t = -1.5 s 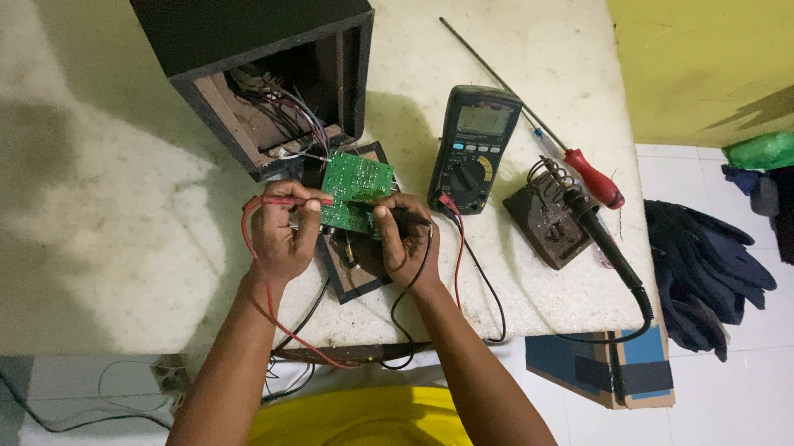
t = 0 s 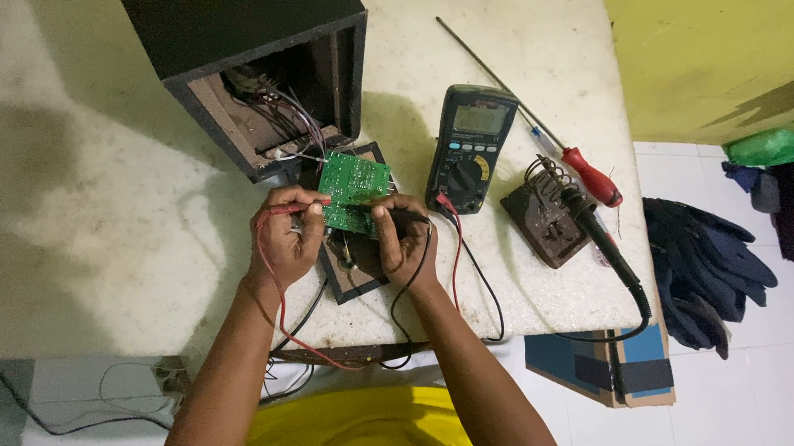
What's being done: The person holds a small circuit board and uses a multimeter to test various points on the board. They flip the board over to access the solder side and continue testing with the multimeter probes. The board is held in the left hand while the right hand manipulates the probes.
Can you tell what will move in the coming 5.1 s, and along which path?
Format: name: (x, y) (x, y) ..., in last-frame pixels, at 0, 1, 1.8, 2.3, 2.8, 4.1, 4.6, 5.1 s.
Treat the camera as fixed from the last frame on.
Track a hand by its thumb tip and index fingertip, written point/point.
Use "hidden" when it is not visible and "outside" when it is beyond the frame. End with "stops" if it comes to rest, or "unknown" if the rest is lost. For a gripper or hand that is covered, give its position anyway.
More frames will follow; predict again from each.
red multimeter probe: (301, 206) (298, 207) (299, 207) (298, 206) (298, 208) (298, 207) (298, 207) (262, 216)
black multimeter probe: (395, 213) (394, 213) (394, 213) (395, 212) (397, 215) (395, 214) (395, 214) (414, 204)
left hand: (317, 205)/(310, 200) (312, 206)/(304, 203) (311, 205)/(305, 201) (312, 205)/(303, 201) (312, 207)/(305, 203) (313, 206)/(305, 201) (313, 206)/(305, 201) (278, 206)/(280, 205)
right hand: (379, 203)/(380, 204) (381, 204)/(381, 203) (381, 205)/(381, 204) (381, 204)/(382, 204) (376, 205)/(379, 206) (379, 205)/(379, 204) (381, 207)/(381, 202) (417, 203)/(412, 190)

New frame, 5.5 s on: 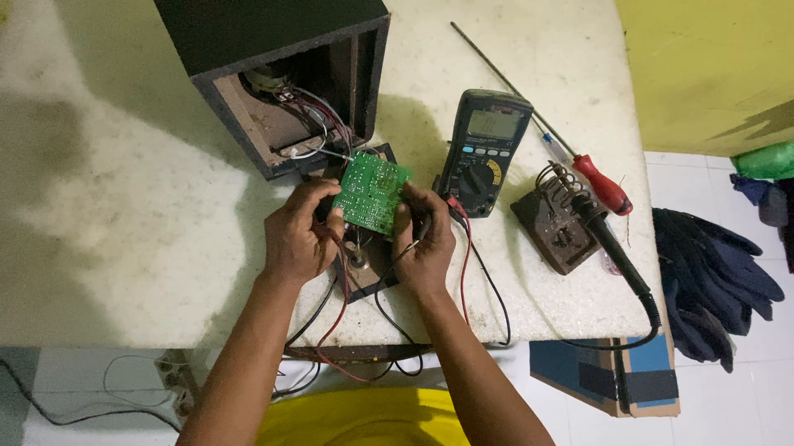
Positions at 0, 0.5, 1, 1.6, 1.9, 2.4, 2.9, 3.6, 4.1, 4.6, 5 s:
green circuit board with heatsink: (371, 193) (367, 194) (367, 195) (366, 192) (337, 168) (300, 160) (293, 158) (293, 160) (295, 159) (306, 162) (381, 189)
red multimeter probe: (330, 232) (337, 246) (338, 245) (341, 245) hidden hidden hidden hidden hidden hidden (348, 250)
black multimeter probe: (424, 225) (425, 224) (427, 225) (438, 227) (443, 235) (425, 240) (425, 239) (424, 239) (424, 239) (428, 237) (429, 222)
left hand: (336, 207)/(337, 188) (362, 234)/(352, 193) (370, 238)/(352, 194) (369, 249)/(345, 186) (327, 207)/(316, 180) (263, 191)/(289, 186) (251, 192)/(285, 198) (255, 182)/(296, 184) (258, 191)/(285, 187) (283, 203)/(291, 182) (362, 240)/(364, 191)
right hand: (401, 207)/(415, 191) (388, 210)/(412, 192) (389, 212)/(412, 194) (395, 234)/(421, 210) (416, 235)/(427, 209) (417, 241)/(407, 210) (418, 238)/(408, 211) (416, 237)/(405, 211) (417, 236)/(406, 212) (421, 234)/(416, 208) (381, 227)/(420, 193)

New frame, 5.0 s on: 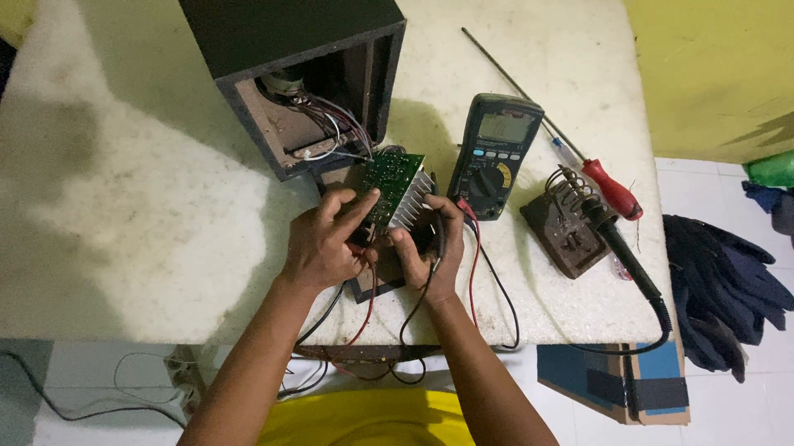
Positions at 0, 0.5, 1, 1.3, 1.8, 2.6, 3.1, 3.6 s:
green circuit board with heatsink: (392, 191) (379, 189) (379, 189) (379, 188) (377, 186) (395, 196) stops
red multimeter probe: (359, 250) (304, 228) (315, 228) (308, 231) (327, 204) (343, 216) (349, 213) (351, 214)
black multimeter probe: (439, 224) (434, 213) (434, 209) (434, 210) (427, 206) (438, 221) (447, 215) (445, 212)
left hand: (372, 241)/(375, 192) (287, 205)/(309, 179) (300, 188)/(316, 192) (334, 244)/(324, 229) (354, 202)/(354, 190) (367, 212)/(369, 205) (373, 209)/(368, 205) (372, 214)/(376, 208)
right hand: (392, 228)/(430, 196) (412, 224)/(425, 188) (417, 225)/(424, 187) (419, 225)/(425, 186) (417, 222)/(420, 177) (432, 225)/(427, 210) (433, 209)/(439, 204) (433, 208)/(436, 204)

